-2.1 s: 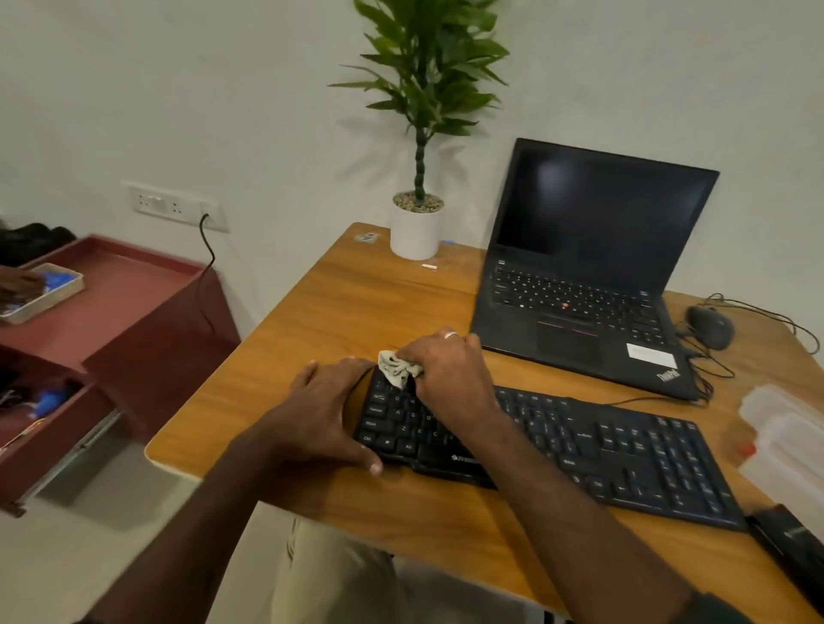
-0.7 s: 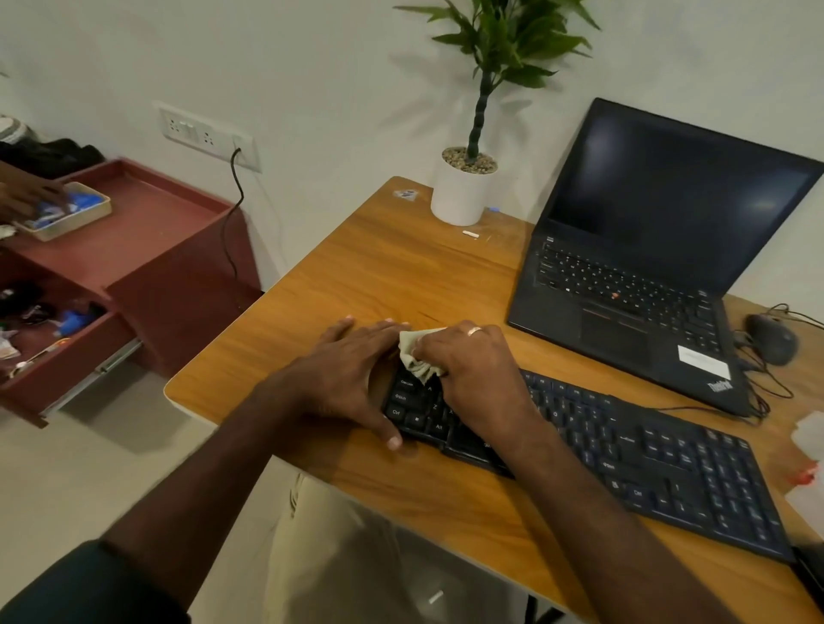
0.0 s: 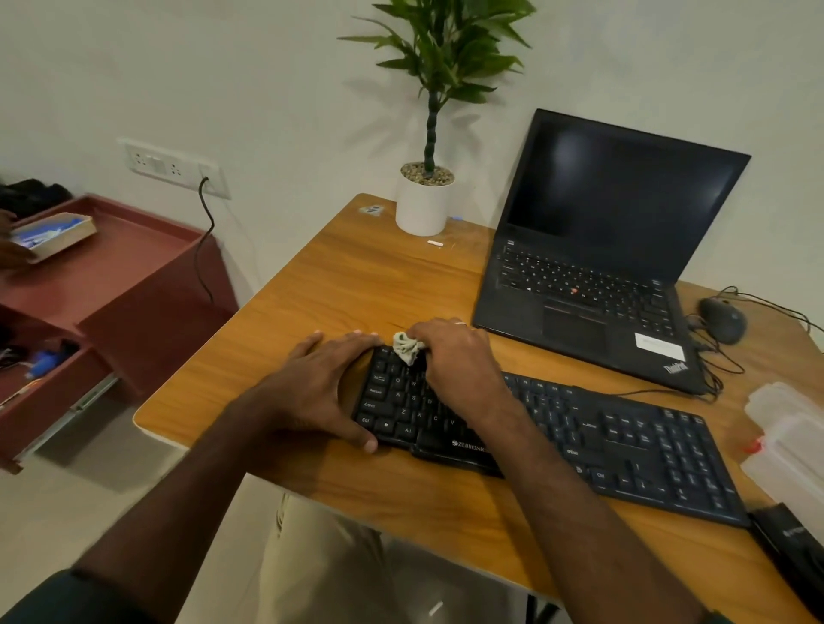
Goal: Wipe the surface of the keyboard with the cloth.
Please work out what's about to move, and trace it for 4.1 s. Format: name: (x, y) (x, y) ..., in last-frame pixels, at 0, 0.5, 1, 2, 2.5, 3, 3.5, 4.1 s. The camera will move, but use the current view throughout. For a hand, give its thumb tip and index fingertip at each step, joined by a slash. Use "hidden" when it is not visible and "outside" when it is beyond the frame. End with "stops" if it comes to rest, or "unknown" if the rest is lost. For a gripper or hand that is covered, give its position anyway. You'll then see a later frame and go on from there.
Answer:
pale cleaning cloth: (408, 347) (436, 356) (490, 370) (614, 384) (640, 399) (623, 401) (604, 427) (601, 437)
left hand: (377, 445)/(383, 333) (376, 446)/(387, 334) (524, 472)/(482, 348) (481, 451)/(452, 351) (561, 469)/(526, 365) stops
right hand: (433, 346)/(406, 327) (460, 357)/(433, 334) (511, 371)/(488, 352) (631, 389)/(611, 362) (657, 406)/(639, 377) (631, 404)/(618, 372) (624, 437)/(598, 415) (606, 440)/(579, 425)

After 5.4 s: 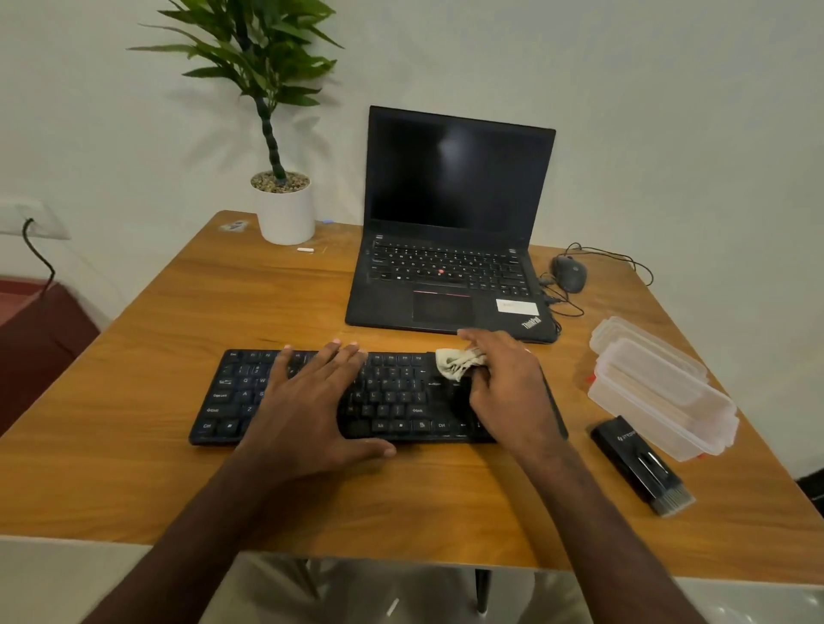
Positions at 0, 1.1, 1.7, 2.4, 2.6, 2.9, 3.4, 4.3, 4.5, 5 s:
pale cleaning cloth: (458, 363) (249, 389) (236, 383) (419, 363) (265, 384) (254, 393) (395, 366) (215, 388) (239, 420) (238, 415)
left hand: (394, 446)/(363, 343) (261, 449)/(225, 346) (268, 444)/(235, 349) (269, 443)/(230, 349) (270, 442)/(234, 352) (267, 442)/(232, 351) (267, 443)/(231, 349) (268, 442)/(249, 359) (268, 444)/(231, 349) (264, 447)/(232, 349)
right hand: (478, 369)/(459, 332) (261, 388)/(246, 383) (258, 393)/(237, 369) (426, 369)/(419, 346) (279, 393)/(261, 374) (274, 396)/(247, 387) (414, 367)/(382, 348) (256, 414)/(230, 409) (299, 407)/(260, 423) (294, 427)/(263, 445)

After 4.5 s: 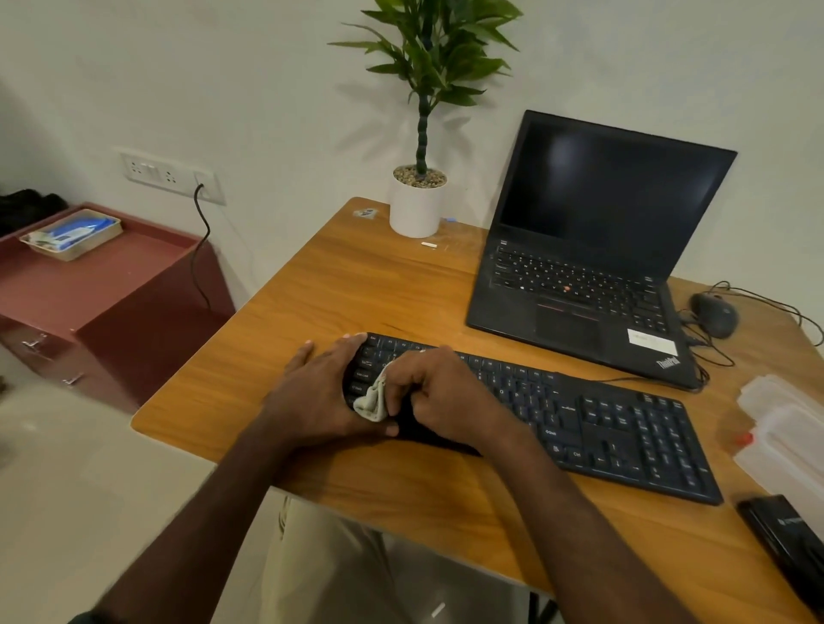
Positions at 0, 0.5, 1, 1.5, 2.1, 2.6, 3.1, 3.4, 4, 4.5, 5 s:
pale cleaning cloth: (373, 398) (376, 393) (371, 380) (452, 379) (534, 406) (424, 422) (517, 445) (589, 455) (593, 468) (583, 398) (585, 410)
black wired keyboard: (528, 413) (528, 413) (528, 413) (528, 413) (528, 413) (528, 413) (528, 413) (528, 413) (528, 413) (529, 432) (557, 431)
left hand: (396, 427)/(365, 329) (393, 429)/(366, 329) (396, 426)/(369, 330) (398, 426)/(370, 328) (397, 425)/(371, 328) (399, 423)/(371, 329) (401, 424)/(373, 328) (433, 431)/(402, 326) (569, 474)/(557, 355) (552, 496)/(545, 377) (550, 495)/(542, 376)
right hand: (426, 398)/(393, 406) (422, 417)/(395, 427) (390, 402)/(370, 363) (485, 384)/(453, 368) (552, 418)/(535, 398) (432, 446)/(422, 419) (530, 478)/(520, 446) (613, 481)/(593, 445) (607, 505)/(594, 468) (592, 400)/(575, 377) (586, 427)/(575, 406)

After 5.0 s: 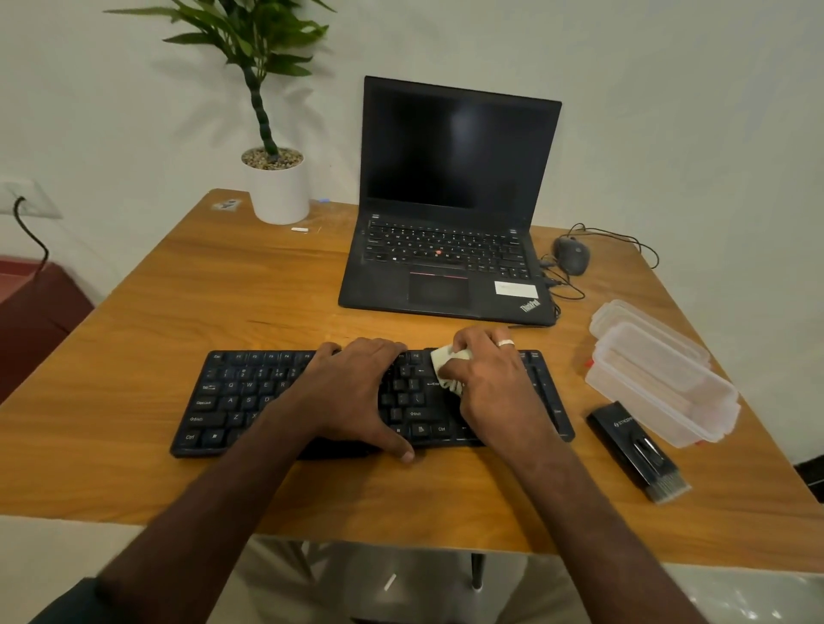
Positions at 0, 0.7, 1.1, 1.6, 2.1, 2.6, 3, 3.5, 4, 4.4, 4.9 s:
pale cleaning cloth: (448, 367) (464, 360) (428, 360) (434, 403) (481, 401) (482, 400) (494, 343) (504, 355) (502, 411) (483, 360) (509, 362)
left hand: (416, 455)/(408, 343) (438, 459)/(421, 343) (430, 455)/(417, 341) (423, 455)/(411, 340) (423, 454)/(412, 340) (420, 454)/(410, 339) (475, 456)/(439, 341) (480, 448)/(445, 345) stops
right hand: (449, 383)/(440, 365) (485, 360)/(461, 343) (449, 358)/(420, 343) (455, 403)/(425, 385) (500, 395)/(476, 386) (504, 403)/(475, 388) (516, 357)/(496, 322) (530, 365)/(503, 343) (531, 433)/(495, 412) (498, 369)/(479, 350) (525, 370)/(508, 352)

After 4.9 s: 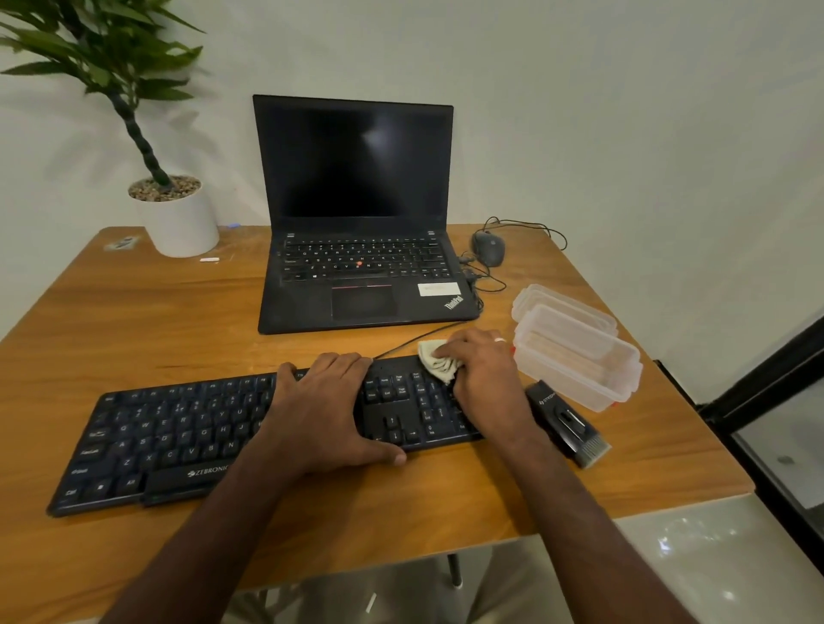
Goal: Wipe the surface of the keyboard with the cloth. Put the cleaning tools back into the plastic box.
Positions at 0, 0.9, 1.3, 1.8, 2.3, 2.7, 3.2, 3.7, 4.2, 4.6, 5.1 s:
pale cleaning cloth: (438, 360) (418, 392) (427, 398) (459, 439) (461, 453) (491, 442) (470, 370) (516, 454) (525, 483) stops
black wired keyboard: (283, 425) (283, 425) (283, 425) (283, 425) (283, 425) (283, 425) (283, 425) (283, 425) (283, 425) (290, 430) (312, 407)
left hand: (411, 453)/(373, 351) (412, 453)/(373, 352) (408, 455)/(371, 352) (402, 459)/(370, 351) (399, 463)/(370, 352) (400, 461)/(371, 353) (400, 461)/(371, 352) (402, 461)/(373, 351) (360, 432)/(319, 349) (115, 430)/(71, 433) (123, 395)/(123, 438)
right hand: (453, 366)/(436, 351) (436, 396)/(418, 383) (443, 404)/(421, 388) (482, 453)/(458, 431) (476, 476)/(453, 449) (499, 458)/(489, 422) (478, 369)/(475, 356) (527, 485)/(522, 452) (490, 422)/(492, 400) (436, 376)/(453, 360) (460, 356)/(481, 356)

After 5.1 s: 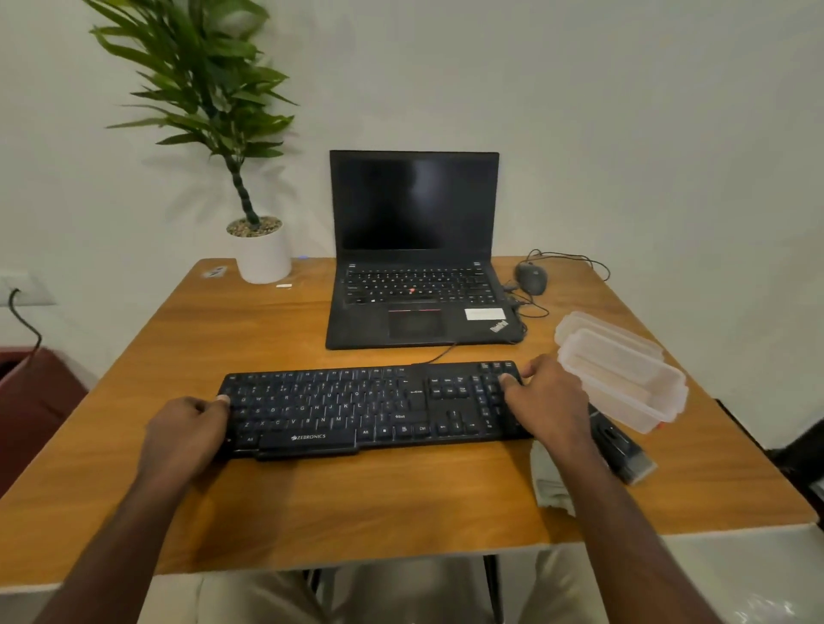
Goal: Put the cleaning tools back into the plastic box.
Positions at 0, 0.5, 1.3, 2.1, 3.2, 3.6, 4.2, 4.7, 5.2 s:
pale cleaning cloth: (559, 477) (559, 477) (559, 477) (559, 477) (594, 481) (672, 380) (653, 354) (690, 356) (690, 356)
black wired keyboard: (377, 407) (407, 380) stops
black cleaning brush tool: (618, 446) (618, 446) (618, 446) (618, 446) (618, 446) (618, 446) (618, 446) (621, 433) (623, 402)
left hand: (223, 393)/(221, 428) (280, 371)/(280, 390) (281, 381)/(283, 395) (476, 397)/(468, 403) (537, 418)/(533, 424) (553, 364)/(551, 374) (578, 347)/(577, 355) (587, 367)/(587, 376) (569, 367)/(577, 376)
right hand: (503, 372)/(523, 373) (515, 381)/(530, 365) (499, 407)/(514, 360) (532, 401)/(540, 381) (566, 462)/(558, 433) (641, 376)/(635, 369) (618, 366)/(641, 347) (592, 426)/(622, 407) (603, 420)/(631, 389)

